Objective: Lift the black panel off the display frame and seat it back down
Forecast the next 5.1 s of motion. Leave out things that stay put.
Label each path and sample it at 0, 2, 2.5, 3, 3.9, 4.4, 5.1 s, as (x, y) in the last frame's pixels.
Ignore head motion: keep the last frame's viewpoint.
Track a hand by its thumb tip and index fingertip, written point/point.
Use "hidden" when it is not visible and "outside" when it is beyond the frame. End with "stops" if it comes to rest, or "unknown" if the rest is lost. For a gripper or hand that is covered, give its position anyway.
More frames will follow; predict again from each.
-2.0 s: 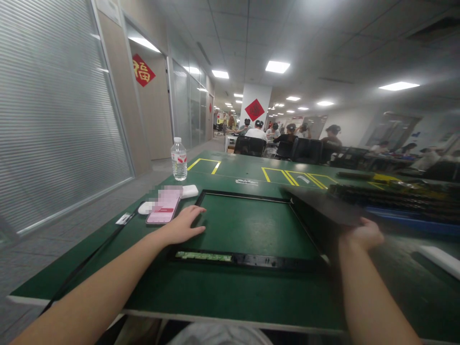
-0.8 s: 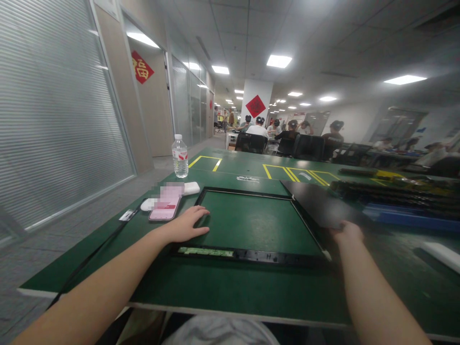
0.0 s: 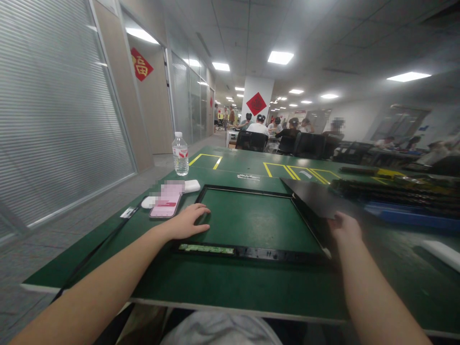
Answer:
flat black display panel: (325, 204) (248, 201) (243, 199) (242, 203) (248, 210) stops
left hand: (211, 227)/(212, 215) (194, 193)/(195, 187) (194, 192)/(197, 185) (197, 195)/(199, 189) (205, 204)/(208, 196) (205, 206)/(208, 198) (206, 208)/(209, 201)

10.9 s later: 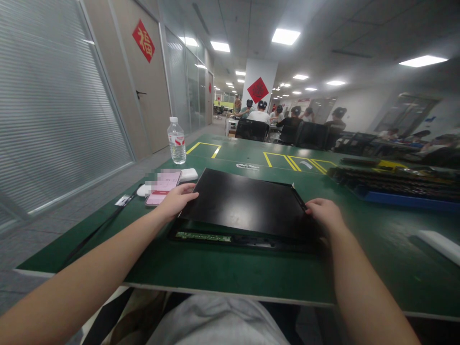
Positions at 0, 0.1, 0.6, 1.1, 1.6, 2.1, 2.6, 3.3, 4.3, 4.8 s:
left hand: (202, 195)/(201, 187) (202, 197)/(201, 190) (200, 202)/(200, 201) (200, 203)/(200, 201) (199, 204)/(200, 202) (201, 204)/(202, 196) (196, 223)/(205, 202) (194, 229)/(210, 209) (201, 211)/(205, 201) (190, 204)/(203, 199)
right hand: (308, 206)/(306, 207) (308, 205)/(306, 207) (308, 205)/(306, 207) (309, 205)/(307, 206) (309, 205)/(306, 206) (309, 205)/(306, 206) (304, 206)/(298, 203) (299, 208)/(292, 206) (305, 207)/(300, 205) (310, 214)/(301, 212)

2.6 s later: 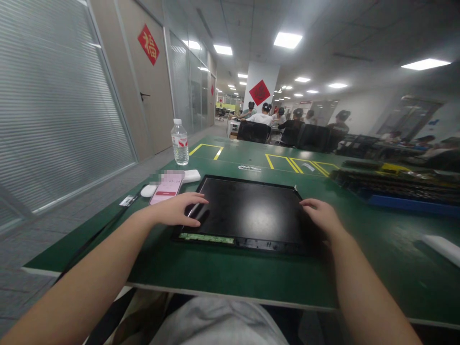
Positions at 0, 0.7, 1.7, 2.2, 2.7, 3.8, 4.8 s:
left hand: (198, 224)/(208, 204) (196, 230)/(213, 210) (203, 213)/(207, 203) (192, 206)/(206, 200) (190, 206)/(205, 204) (191, 205)/(204, 197) (202, 197)/(200, 185)
right hand: (306, 208)/(299, 205) (301, 210)/(294, 208) (307, 209)/(302, 207) (312, 217)/(303, 214) (310, 217)/(303, 215) stops

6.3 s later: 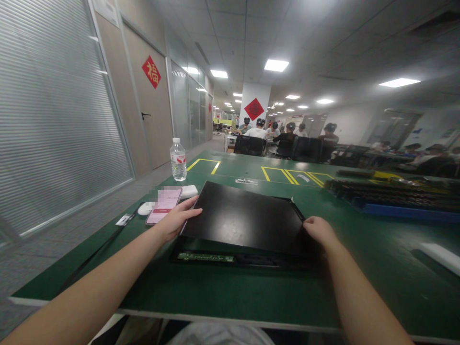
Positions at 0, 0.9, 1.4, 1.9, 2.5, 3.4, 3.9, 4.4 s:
flat black display panel: (245, 216) (252, 200) (277, 201) (321, 199) (325, 205) (328, 211) stops
left hand: (205, 211)/(206, 196) (192, 196)/(194, 186) (205, 207)/(204, 201) (206, 230)/(210, 218) (207, 230)/(210, 222) (208, 231)/(211, 223) (207, 231)/(211, 222) (192, 228)/(209, 223)
right hand: (305, 225)/(303, 226) (325, 198)/(304, 196) (338, 203)/(318, 197) (349, 211)/(360, 212) (346, 215)/(363, 215) (336, 225)/(343, 225) stops

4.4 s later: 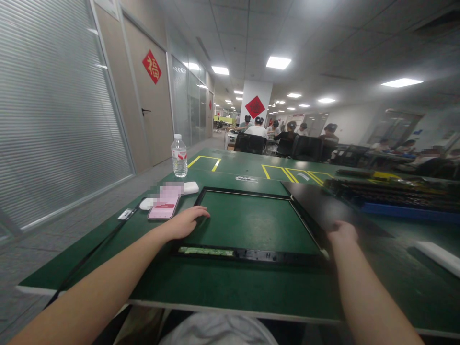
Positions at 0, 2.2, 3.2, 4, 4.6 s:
flat black display panel: (328, 209) (245, 198) (240, 205) (244, 209) (246, 211)
left hand: (193, 223)/(209, 219) (190, 193)/(193, 186) (193, 199)/(199, 184) (199, 205)/(205, 188) (203, 208)/(208, 192)
right hand: (332, 221)/(340, 221) (308, 211)/(299, 208) (303, 212)/(301, 213) (308, 215)/(306, 216) (309, 216)/(307, 218)

